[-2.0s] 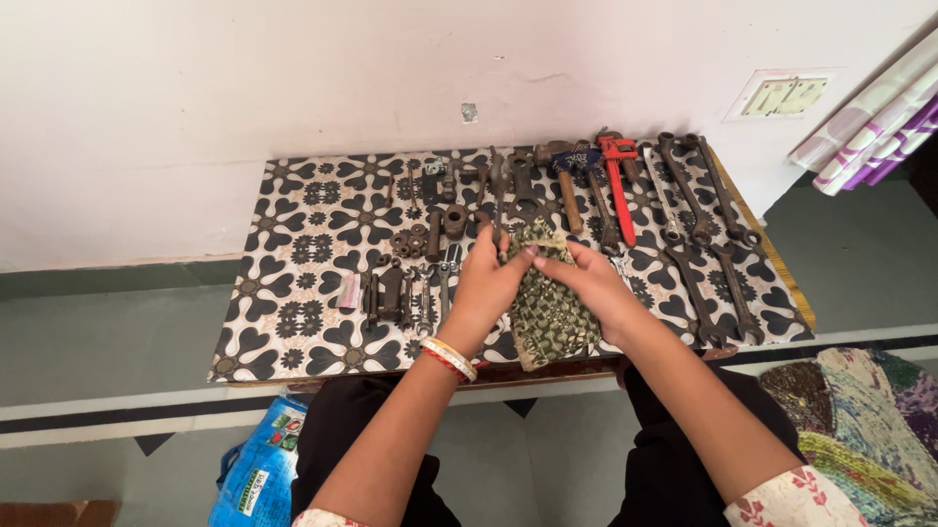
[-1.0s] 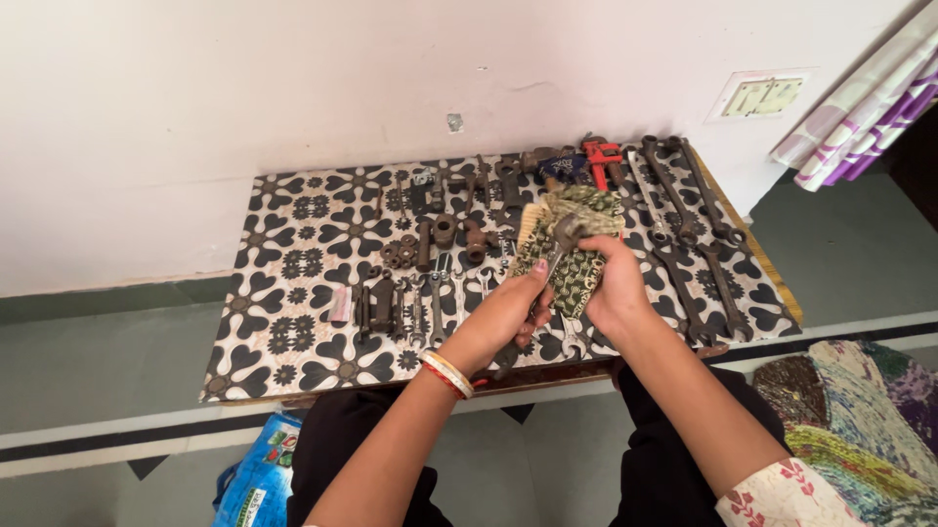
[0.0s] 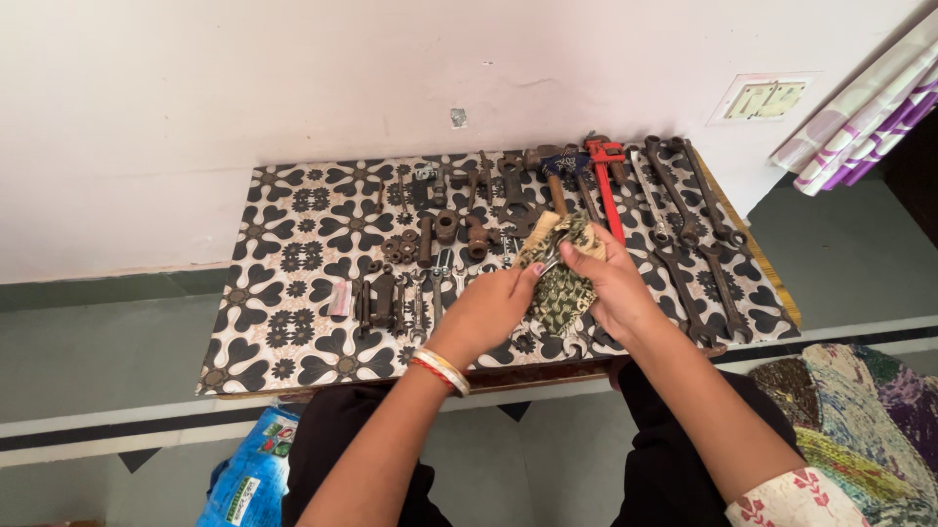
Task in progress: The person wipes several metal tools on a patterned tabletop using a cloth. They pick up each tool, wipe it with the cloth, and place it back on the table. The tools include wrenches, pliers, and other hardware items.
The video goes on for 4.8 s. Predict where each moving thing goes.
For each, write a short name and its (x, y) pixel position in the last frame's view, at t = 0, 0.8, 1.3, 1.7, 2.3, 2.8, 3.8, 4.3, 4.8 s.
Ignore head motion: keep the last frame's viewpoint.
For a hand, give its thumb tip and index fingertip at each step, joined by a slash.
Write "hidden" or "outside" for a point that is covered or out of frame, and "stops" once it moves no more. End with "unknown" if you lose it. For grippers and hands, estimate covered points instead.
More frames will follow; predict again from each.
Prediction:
green and cream patterned cloth: (561, 275) (552, 255) (549, 263) (539, 267) (531, 277) (544, 275) (557, 290) (550, 282) (581, 276)
steel open-ended wrench: (536, 275) (532, 284) (504, 228) (496, 222) (489, 221) (504, 222) (535, 226) (519, 225) (546, 246)
left hand: (536, 266)/(518, 301) (499, 206)/(560, 242) (537, 238)/(539, 225) (529, 230)/(530, 212) (516, 244)/(520, 226) (532, 237)/(533, 217) (577, 242)/(534, 261) (543, 248)/(549, 240) (568, 278)/(564, 271)
right hand: (566, 245)/(563, 226) (551, 276)/(548, 248) (570, 249)/(607, 200) (567, 259)/(544, 261) (559, 256)/(551, 242) (568, 255)/(551, 247) (575, 245)/(556, 240) (581, 237)/(589, 210) (608, 216)/(594, 219)

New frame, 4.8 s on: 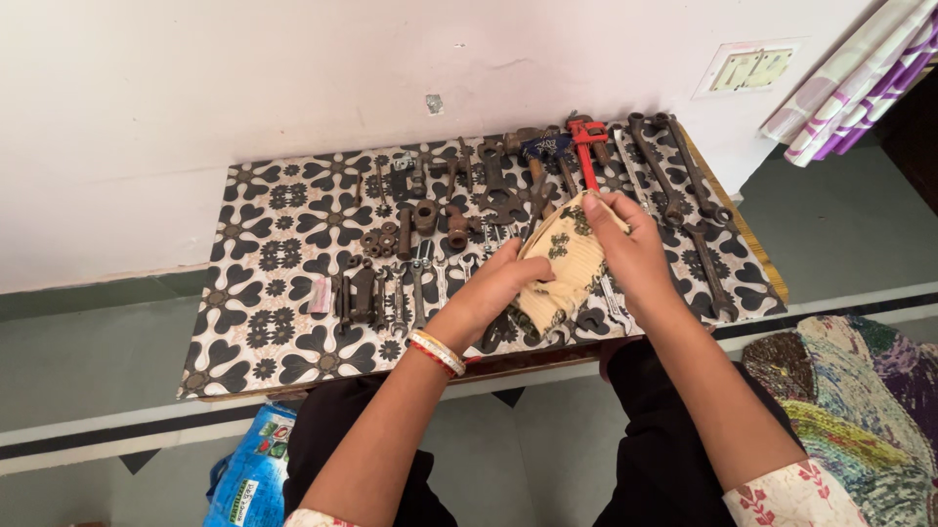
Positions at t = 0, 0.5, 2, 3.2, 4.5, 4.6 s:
green and cream patterned cloth: (564, 263) (507, 288) (530, 301) (545, 268) (596, 217) (587, 221)
steel open-ended wrench: (528, 234) (477, 242) (483, 216) (508, 267) (513, 245) (504, 237)
left hand: (550, 266)/(548, 259) (498, 241)/(506, 242) (503, 240)/(495, 246) (512, 269)/(501, 287) (537, 247)/(505, 267) (555, 258)/(504, 272)
right hand: (589, 201)/(576, 205) (538, 282)/(498, 232) (501, 308)/(538, 205) (542, 252)/(541, 210) (637, 180)/(617, 186) (633, 183)/(607, 188)

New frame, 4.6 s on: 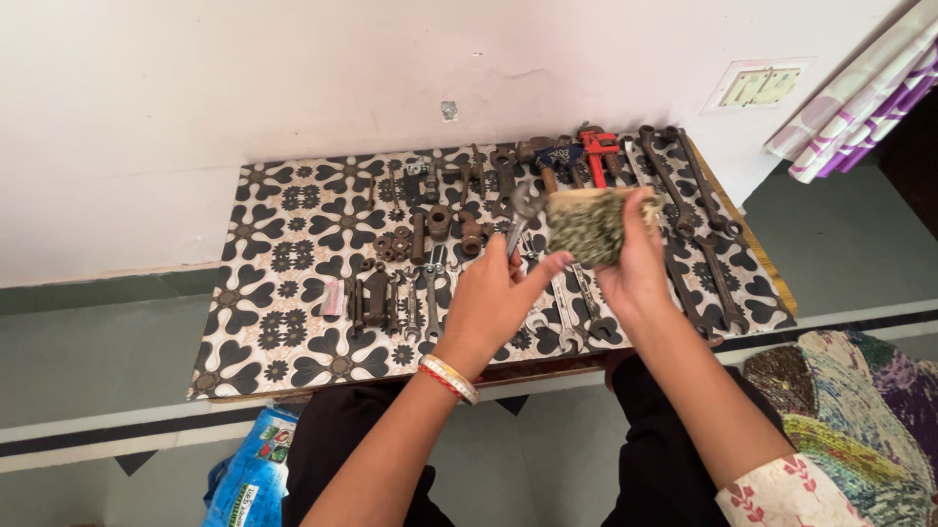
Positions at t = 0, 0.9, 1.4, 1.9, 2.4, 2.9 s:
green and cream patterned cloth: (595, 227) (559, 330) (580, 257) (560, 271) (547, 300) (549, 334)
steel open-ended wrench: (513, 242) (540, 273) (518, 281) (516, 292) (474, 287) (465, 300)
left hand: (564, 264)/(512, 276) (554, 323)/(529, 280) (542, 278)/(508, 304) (536, 288)/(500, 321) (522, 302)/(492, 311) (521, 321)/(501, 315)
right hand: (643, 191)/(615, 195) (554, 347)/(526, 296) (574, 235)/(570, 216) (570, 247)/(544, 227) (539, 287)/(526, 254) (538, 344)/(513, 314)

